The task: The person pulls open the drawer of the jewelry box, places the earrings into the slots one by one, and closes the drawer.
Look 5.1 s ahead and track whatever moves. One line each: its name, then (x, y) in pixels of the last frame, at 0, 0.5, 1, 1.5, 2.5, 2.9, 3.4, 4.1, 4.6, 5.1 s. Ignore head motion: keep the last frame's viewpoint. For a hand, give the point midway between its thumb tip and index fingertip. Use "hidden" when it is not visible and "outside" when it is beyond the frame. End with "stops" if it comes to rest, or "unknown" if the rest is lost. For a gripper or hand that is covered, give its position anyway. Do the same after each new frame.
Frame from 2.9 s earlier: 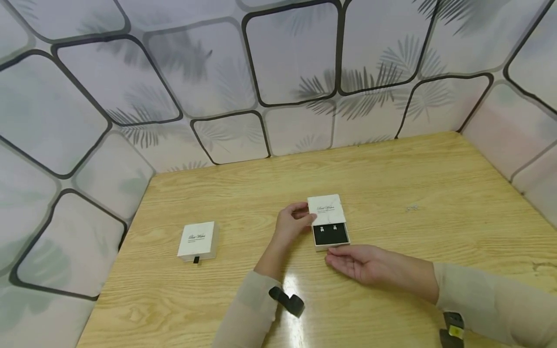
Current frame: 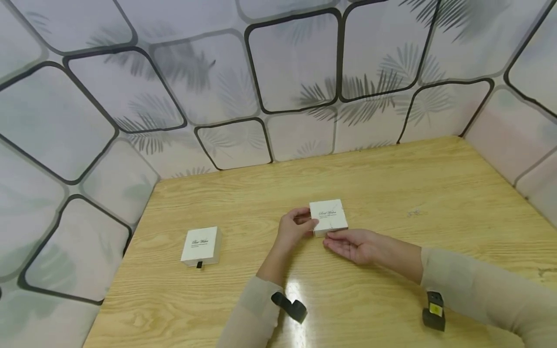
white jewelry box with drawer: (328, 217) (328, 216) (329, 217) (329, 217) (328, 217) (328, 217) (327, 212) (322, 201) (318, 189) (315, 181)
left hand: (314, 215) (314, 214) (314, 214) (314, 215) (313, 214) (314, 214) (314, 209) (310, 198) (306, 186) (303, 180)
right hand: (329, 234) (333, 235) (343, 234) (347, 233) (341, 208) (338, 211) (337, 206) (332, 194) (328, 182) (326, 177)

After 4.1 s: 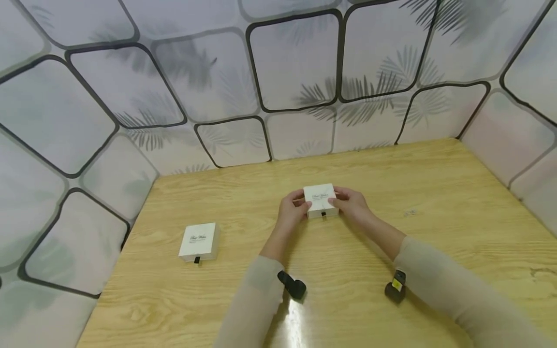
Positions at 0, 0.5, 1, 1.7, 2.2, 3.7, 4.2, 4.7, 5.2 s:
white jewelry box with drawer: (320, 200) (316, 188) (313, 180) (313, 177) (313, 176) (313, 171) stops
left hand: (308, 196) (304, 185) (302, 179) (301, 180) (301, 179) (301, 179) (301, 180) (295, 182) (294, 184)
right hand: (330, 193) (326, 182) (324, 177) (323, 176) (322, 174) (325, 171) (325, 171) (332, 173) (334, 176)

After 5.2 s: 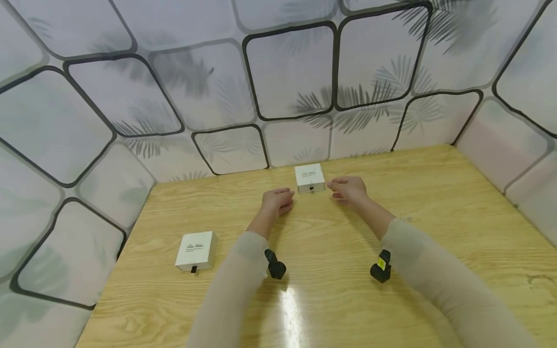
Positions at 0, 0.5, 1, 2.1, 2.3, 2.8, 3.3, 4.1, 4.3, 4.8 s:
left hand: (292, 191) (295, 198) (290, 206) (273, 223) (267, 223) (245, 219) (216, 216) (175, 229) (169, 232) (160, 244)
right hand: (330, 182) (330, 188) (327, 196) (318, 208) (315, 210) (307, 213) (294, 216) (267, 221) (262, 224) (253, 233)

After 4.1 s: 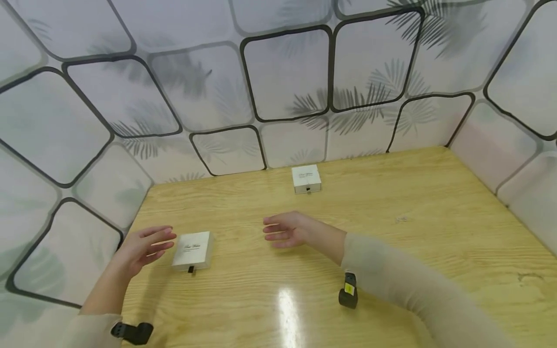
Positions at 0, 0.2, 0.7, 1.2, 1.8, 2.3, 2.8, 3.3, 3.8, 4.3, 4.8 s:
white jewelry box with drawer: (192, 250) (192, 250) (192, 250) (192, 250) (192, 250) (193, 251) (194, 250) (198, 249) (204, 250) (210, 249) (218, 244)
left hand: (172, 229) (166, 232) (158, 244) (169, 250) (175, 248) (180, 246) (183, 246) (184, 247) (192, 247) (197, 245) (205, 239)
right hand: (264, 221) (258, 224) (250, 233) (231, 240) (216, 241) (208, 241) (207, 242) (210, 241) (217, 240) (223, 240) (231, 235)

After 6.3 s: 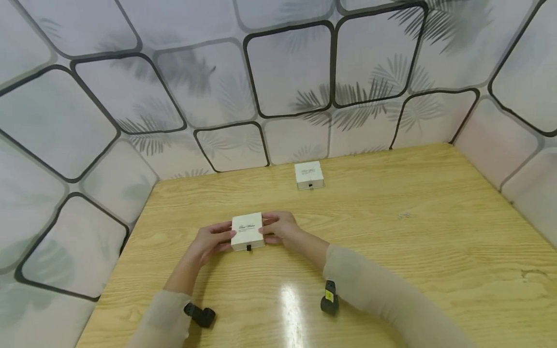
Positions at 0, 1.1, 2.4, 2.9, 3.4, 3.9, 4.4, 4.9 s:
white jewelry box with drawer: (247, 231) (269, 225) (293, 222) (303, 220) (314, 218) stops
left hand: (235, 227) (255, 221) (280, 219) (290, 216) (299, 213) stops
right hand: (260, 223) (281, 216) (305, 215) (316, 213) (325, 211) (326, 211) (326, 214) (334, 226)

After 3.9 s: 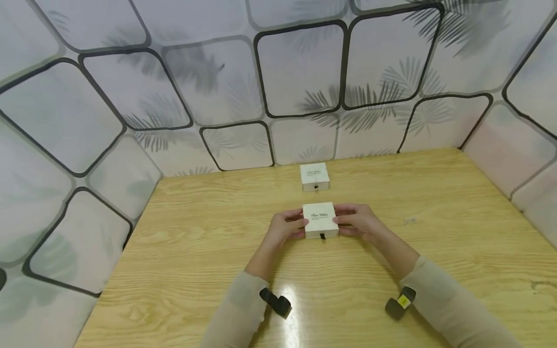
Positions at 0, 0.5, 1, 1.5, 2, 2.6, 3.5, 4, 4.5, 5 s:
right hand: (332, 214) (333, 217) (341, 229) (338, 238) (329, 238) (320, 234) (319, 236) (320, 239) stops

